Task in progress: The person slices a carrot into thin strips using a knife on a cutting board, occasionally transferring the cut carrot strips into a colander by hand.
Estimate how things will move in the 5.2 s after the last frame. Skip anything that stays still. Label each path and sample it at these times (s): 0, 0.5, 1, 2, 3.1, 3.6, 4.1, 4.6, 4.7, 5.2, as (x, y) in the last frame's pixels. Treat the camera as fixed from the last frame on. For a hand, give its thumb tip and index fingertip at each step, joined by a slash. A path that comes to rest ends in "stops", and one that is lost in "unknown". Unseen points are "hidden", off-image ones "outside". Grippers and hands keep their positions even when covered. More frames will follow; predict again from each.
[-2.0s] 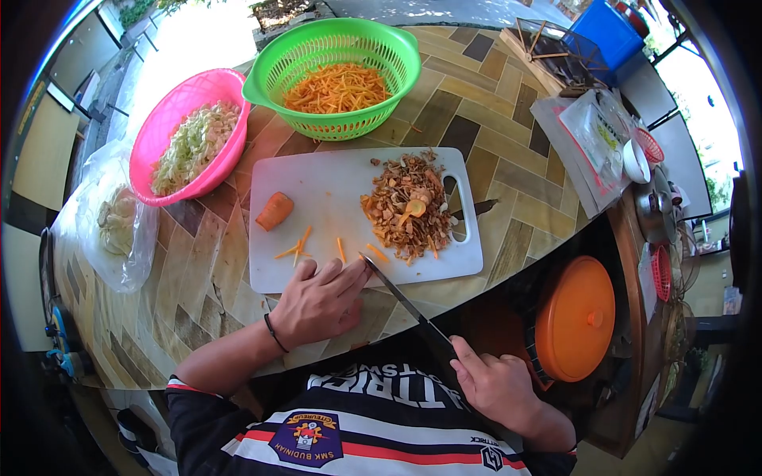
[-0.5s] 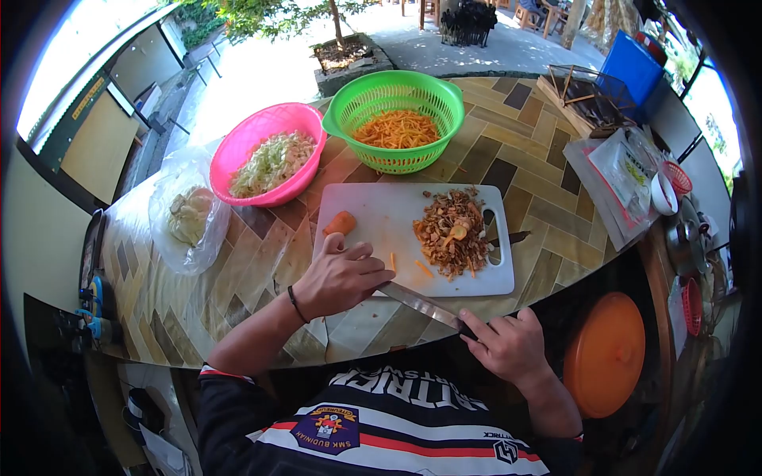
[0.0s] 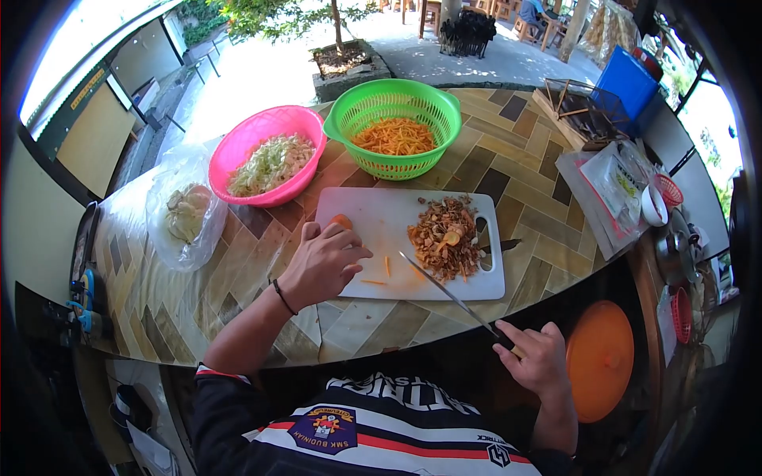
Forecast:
large kitchen knife: (462, 306) (460, 311) (437, 319) (431, 324) (428, 323) (439, 332) (447, 312) (459, 317) (473, 315) (476, 310)
narrow carrot slice: (387, 265) (387, 265) (381, 263) (386, 262) (387, 258) (387, 267) (345, 258) hidden hidden hidden
left hand: (359, 271)/(365, 262) (368, 267)/(374, 258) (374, 278)/(382, 268) (372, 284)/(384, 272) (373, 285)/(386, 271) (372, 283)/(384, 270) (362, 257)/(367, 246) (363, 261)/(366, 251) (372, 262)/(375, 253) (404, 276)/(412, 268)
right hand: (495, 349)/(499, 325) (484, 356)/(488, 337) (460, 358)/(464, 340) (451, 366)/(459, 347) (443, 363)/(454, 343) (468, 381)/(476, 369) (478, 348)/(481, 321) (495, 356)/(503, 330) (502, 355)/(514, 334) (497, 360)/(505, 344)

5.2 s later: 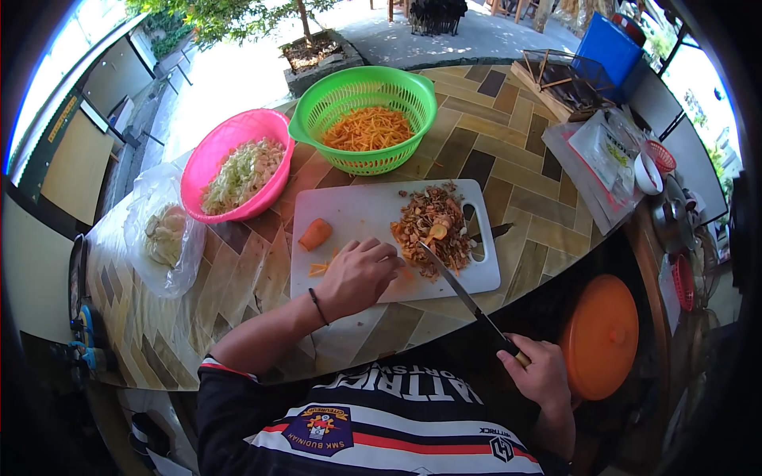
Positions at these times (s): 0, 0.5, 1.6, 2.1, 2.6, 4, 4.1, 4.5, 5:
large kitchen knife: (472, 306) (441, 315) (425, 318) (420, 322) (419, 319) (447, 307) (442, 303) (428, 303) (428, 306)
narrow carrot slice: (404, 271) (374, 270) (373, 265) (372, 263) (373, 261) (363, 263) hidden hidden hidden
small bunch of thin carrot strips: (320, 268) (320, 268) (320, 268) (320, 268) hidden hidden hidden hidden (335, 261)
left hand: (391, 278)/(399, 269) (360, 282)/(367, 272) (359, 295)/(373, 271) (358, 295)/(373, 270) (360, 294)/(373, 271) (357, 266)/(358, 260) (366, 276)/(365, 269) (337, 271)/(340, 261) (339, 271)/(329, 262)
right hand: (497, 356)/(505, 338) (472, 363)/(478, 348) (452, 362)/(461, 347) (446, 370)/(457, 355) (442, 370)/(464, 372) (487, 336)/(504, 322) (484, 329)/(498, 313) (483, 324)/(488, 304) (473, 327)/(485, 310)

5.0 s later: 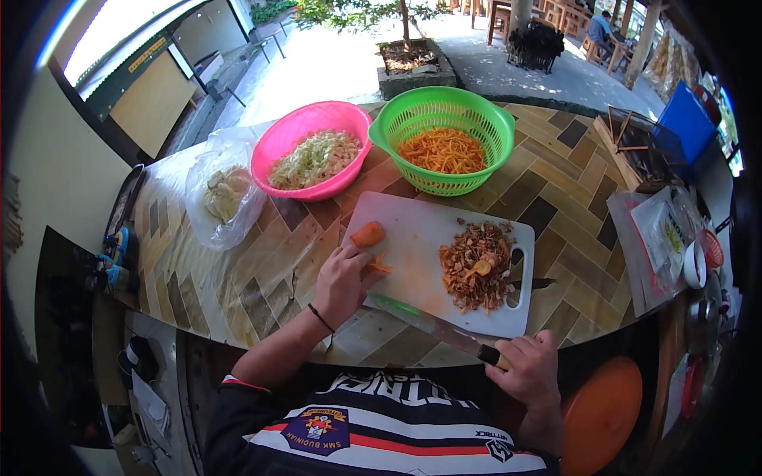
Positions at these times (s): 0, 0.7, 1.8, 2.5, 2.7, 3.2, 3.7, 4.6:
large kitchen knife: (450, 334) (527, 283) (532, 276) (532, 275) (531, 278) (527, 276) (528, 271) (538, 276)
small bunch of thin carrot strips: (379, 265) (400, 269) (400, 269) (402, 271) (404, 266) (438, 161) hidden hidden
left hand: (379, 276)/(373, 265) (420, 162)/(418, 155) (378, 270)/(377, 266) (396, 275)/(393, 268) (394, 271)/(390, 267) (434, 163)/(432, 152) (430, 153)/(430, 149) (367, 197)/(392, 194)
right hand: (483, 368)/(500, 355) (514, 340)/(516, 338) (522, 331)/(519, 332) (521, 330)/(518, 332) (520, 331)/(518, 333) (518, 331)/(517, 335) (519, 329)/(518, 332) (521, 324)/(522, 325)

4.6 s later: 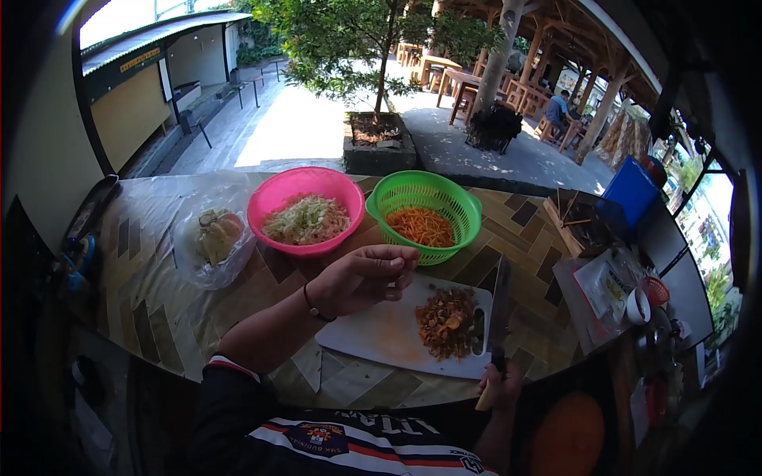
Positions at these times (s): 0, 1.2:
large kitchen knife: (499, 327) (522, 288)
left hand: (392, 258)/(411, 258) (382, 302)/(441, 332)
right hand: (487, 366)/(487, 367) (434, 345)/(454, 347)

